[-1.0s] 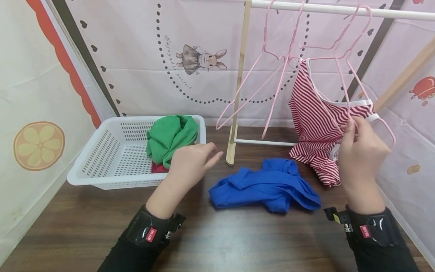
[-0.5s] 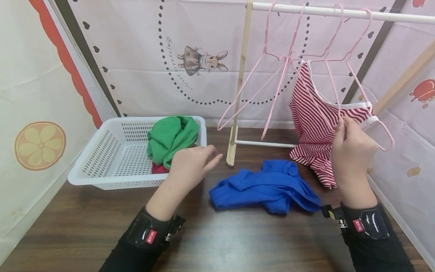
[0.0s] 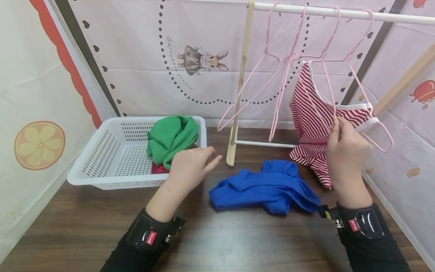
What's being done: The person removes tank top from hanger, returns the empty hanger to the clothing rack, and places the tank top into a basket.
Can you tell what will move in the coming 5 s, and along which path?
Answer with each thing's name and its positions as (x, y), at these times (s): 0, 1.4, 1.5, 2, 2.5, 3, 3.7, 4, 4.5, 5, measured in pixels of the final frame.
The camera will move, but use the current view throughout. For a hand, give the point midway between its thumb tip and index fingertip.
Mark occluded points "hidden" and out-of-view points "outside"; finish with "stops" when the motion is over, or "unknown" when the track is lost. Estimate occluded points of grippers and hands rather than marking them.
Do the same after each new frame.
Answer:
blue garment: (267, 189) (267, 189) (267, 189) (267, 189) (267, 189) (267, 189) (260, 189) (260, 188) (259, 185) (234, 177)
left hand: (208, 157) (212, 165) (213, 167) (219, 173) (225, 185) (233, 192) (224, 194) (220, 189) (219, 166) (208, 147)
right hand: (327, 119) (313, 124) (309, 126) (277, 148) (261, 169) (260, 178) (264, 180) (267, 178) (270, 176) (268, 175)

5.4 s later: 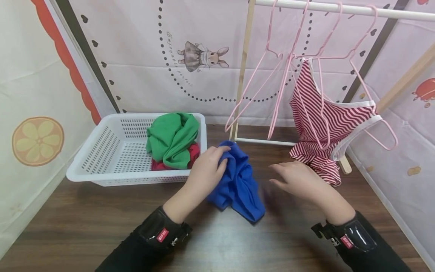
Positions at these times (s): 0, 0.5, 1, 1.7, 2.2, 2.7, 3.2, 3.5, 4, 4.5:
blue garment: (238, 183) (245, 186) (244, 184) (240, 189) (240, 183) (217, 155) (198, 138) (173, 124) (149, 121) (149, 132)
left hand: (220, 154) (233, 176) (229, 181) (224, 180) (222, 169) (198, 142) (175, 120) (147, 109) (121, 107) (119, 115)
right hand: (261, 173) (256, 175) (254, 176) (256, 174) (253, 164) (248, 157) (242, 147) (244, 146) (242, 149) (240, 149)

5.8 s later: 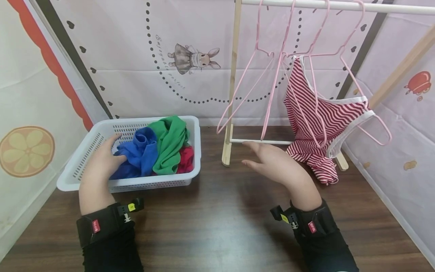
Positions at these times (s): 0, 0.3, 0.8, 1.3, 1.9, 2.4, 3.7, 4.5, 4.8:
blue garment: (137, 155) (102, 163) stops
pink hanger: (342, 59) (342, 59) (342, 59) (342, 59) (342, 59) (342, 59) (342, 59) (342, 59) (348, 53)
left hand: (116, 144) (116, 141) (117, 129) (125, 120) (151, 125) (174, 134) (190, 138) (192, 144) (192, 144)
right hand: (233, 151) (234, 150) (237, 149) (237, 150) (246, 162) (274, 154) (359, 111) (361, 117) (367, 112)

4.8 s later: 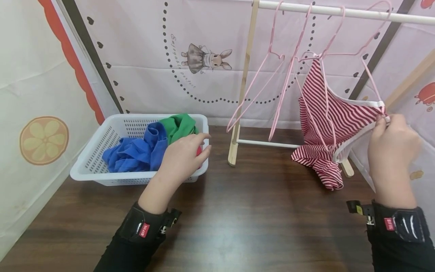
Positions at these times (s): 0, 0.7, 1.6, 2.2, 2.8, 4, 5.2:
red and white striped tank top: (329, 124) (336, 126) (335, 137) (332, 144) (326, 149) hidden (278, 170)
pink hanger: (362, 60) (384, 60) (391, 82) (380, 96) (358, 105) hidden (274, 137)
left hand: (202, 142) (204, 143) (201, 142) (203, 138) (206, 138) (206, 133) (213, 144)
right hand: (377, 119) (389, 126) (394, 148) (389, 153) (375, 158) unknown

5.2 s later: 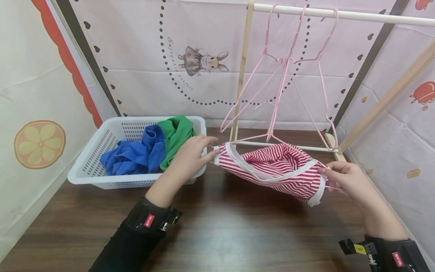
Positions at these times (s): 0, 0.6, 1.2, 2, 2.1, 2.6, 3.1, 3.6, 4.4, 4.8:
red and white striped tank top: (275, 171) (269, 177) (263, 178) (258, 174) (258, 174) (257, 171) (253, 171) (256, 173) (263, 167) (263, 167)
pink hanger: (271, 138) (263, 145) (261, 144) (261, 135) (261, 135) (265, 136) (275, 143) (281, 145) (304, 136) (307, 135)
left hand: (210, 146) (208, 162) (198, 167) (193, 153) (193, 153) (198, 154) (203, 160) (211, 162) (207, 148) (202, 146)
right hand: (310, 171) (302, 177) (297, 180) (296, 161) (295, 161) (284, 151) (272, 151) (272, 154) (293, 140) (297, 138)

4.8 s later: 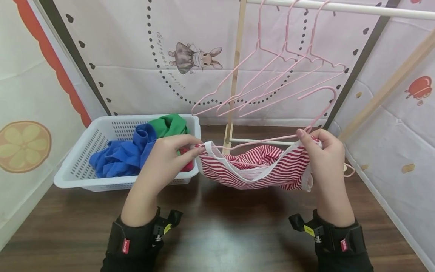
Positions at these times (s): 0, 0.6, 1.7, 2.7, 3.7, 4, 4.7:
red and white striped tank top: (258, 168) (258, 167) (258, 173) (260, 175) (261, 174) (262, 174) (267, 173)
pink hanger: (302, 134) (312, 131) (289, 138) (275, 136) (252, 114) (243, 111) (232, 106)
left hand: (195, 146) (188, 143) (206, 146) (190, 152) (160, 144) (152, 142) (139, 139)
right hand: (292, 137) (303, 133) (282, 139) (274, 141) (282, 137) (283, 137) (293, 132)

